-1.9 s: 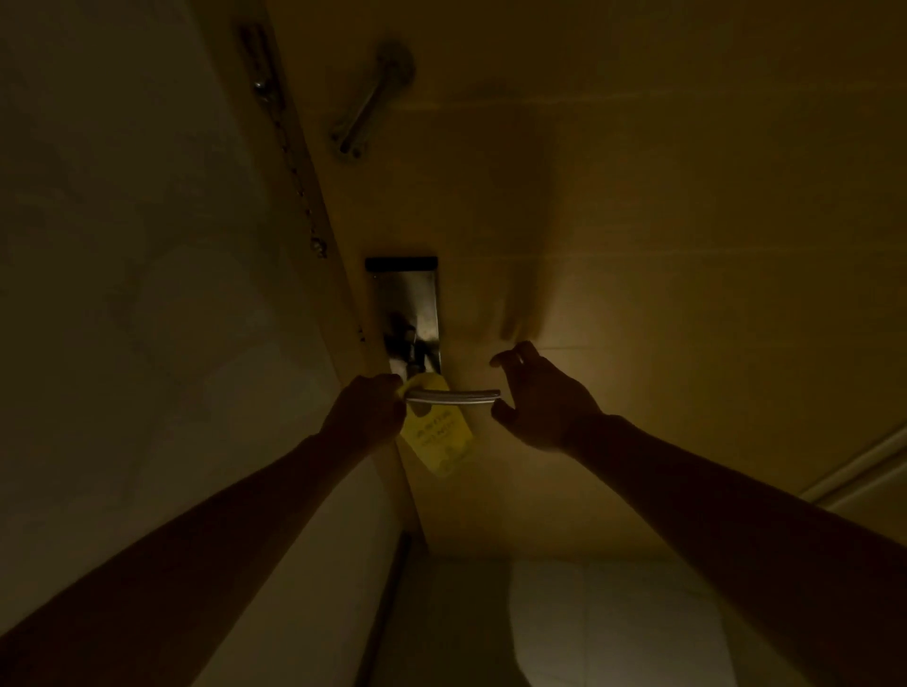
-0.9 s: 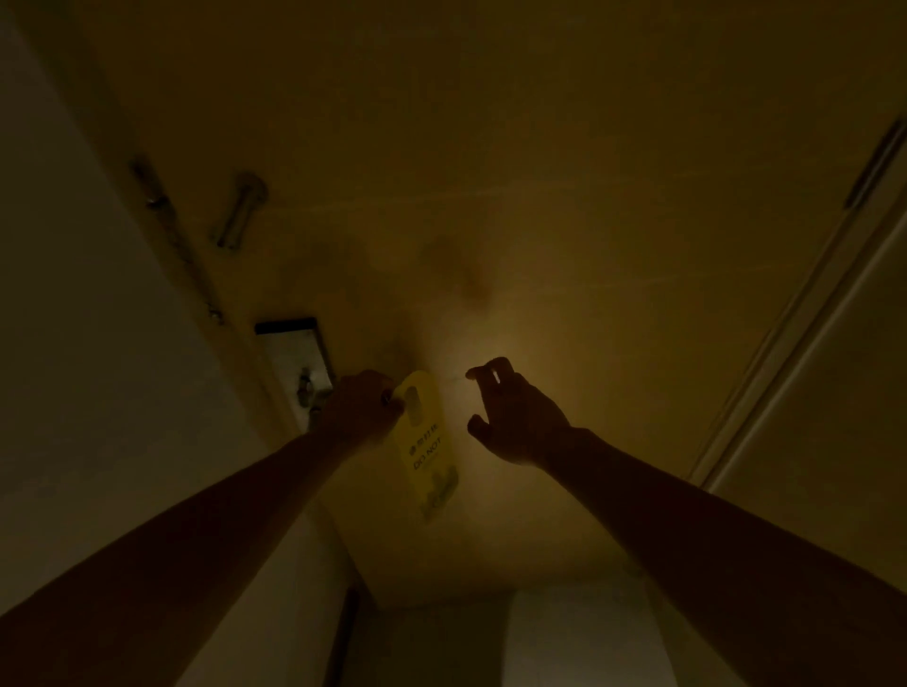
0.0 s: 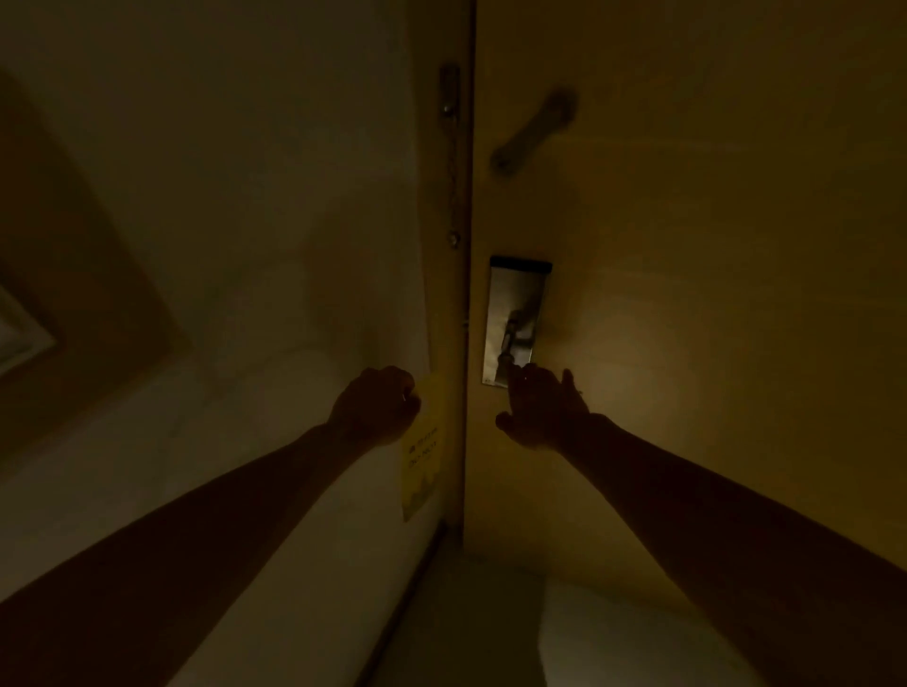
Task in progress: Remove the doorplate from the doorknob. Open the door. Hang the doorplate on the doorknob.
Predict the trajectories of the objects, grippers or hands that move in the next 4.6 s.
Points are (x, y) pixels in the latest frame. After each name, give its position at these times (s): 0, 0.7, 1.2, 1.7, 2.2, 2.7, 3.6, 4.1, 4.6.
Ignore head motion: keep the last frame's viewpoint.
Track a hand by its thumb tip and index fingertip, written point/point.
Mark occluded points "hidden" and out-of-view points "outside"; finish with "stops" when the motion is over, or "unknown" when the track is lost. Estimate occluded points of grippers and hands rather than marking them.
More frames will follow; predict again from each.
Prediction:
yellow do-not-disturb doorplate: (422, 450) (403, 492) (359, 676) outside outside hidden hidden hidden outside
wooden door with metal lever handles: (673, 297) (687, 325) (780, 399) outside outside hidden hidden hidden hidden
left hand: (416, 390)/(401, 405) (388, 433)/(381, 427) (365, 629)/(366, 595) outside unknown
right hand: (498, 417)/(507, 353) (492, 469)/(511, 422) outside/(551, 636) outside unknown

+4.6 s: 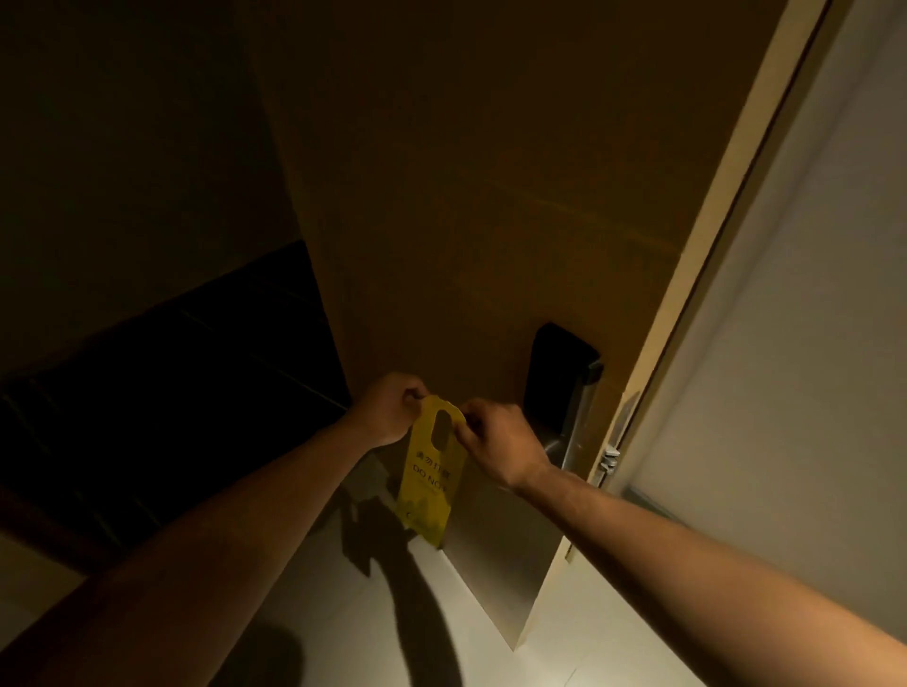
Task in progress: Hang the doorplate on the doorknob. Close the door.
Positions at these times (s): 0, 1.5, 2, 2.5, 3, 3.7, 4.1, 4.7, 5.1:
yellow do-not-disturb doorplate: (432, 472) (477, 503) (497, 484) (497, 511) (497, 511) (497, 511) hidden hidden hidden
wooden door with metal lever handles: (503, 241) (503, 241) (503, 241) (503, 241) (460, 72) (421, 134) (319, 108) (156, 176) (87, 143)
left hand: (424, 401)/(429, 412) (504, 441)/(501, 450) (503, 438)/(507, 446) (505, 364)/(482, 364) (529, 292)/(523, 244) (443, 355)/(403, 228) (235, 334)/(169, 187) outside outside
right hand: (452, 422)/(451, 423) (514, 485)/(521, 472) (533, 464)/(539, 466) (607, 358)/(648, 366) (634, 265)/(698, 206) (557, 303)/(617, 251) (377, 373)/(401, 320) outside outside

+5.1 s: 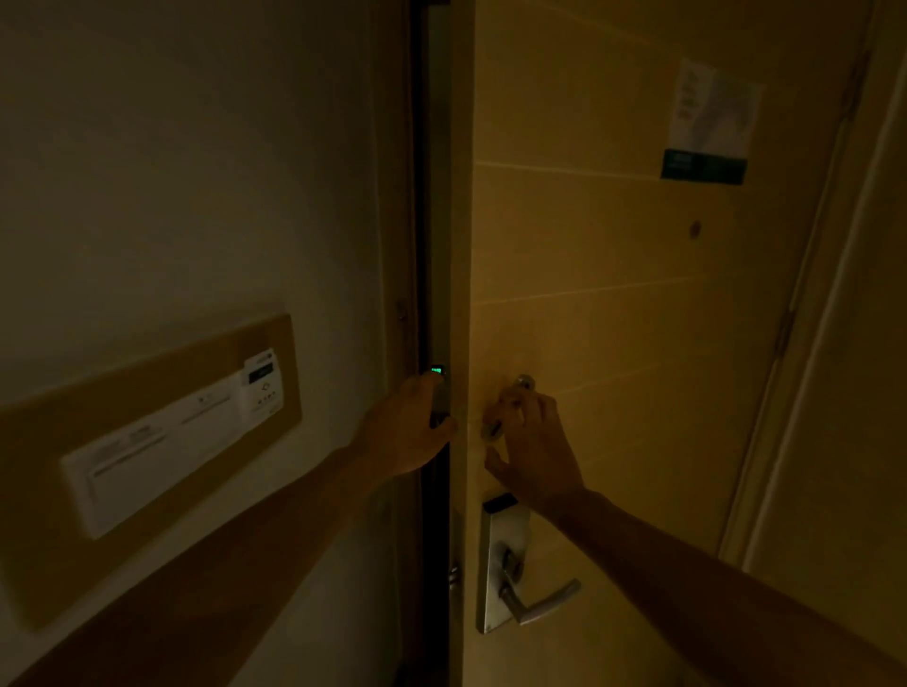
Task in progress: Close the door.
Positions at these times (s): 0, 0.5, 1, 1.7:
wooden door with metal lever handles: (624, 340) (590, 307) (551, 296) (535, 297)
left hand: (459, 418)/(440, 372) (413, 374)/(395, 345) (417, 355)/(397, 319) (412, 351)/(392, 320)
right hand: (489, 448)/(496, 415) (468, 409)/(447, 375) (448, 360)/(438, 344) (439, 346)/(437, 325)

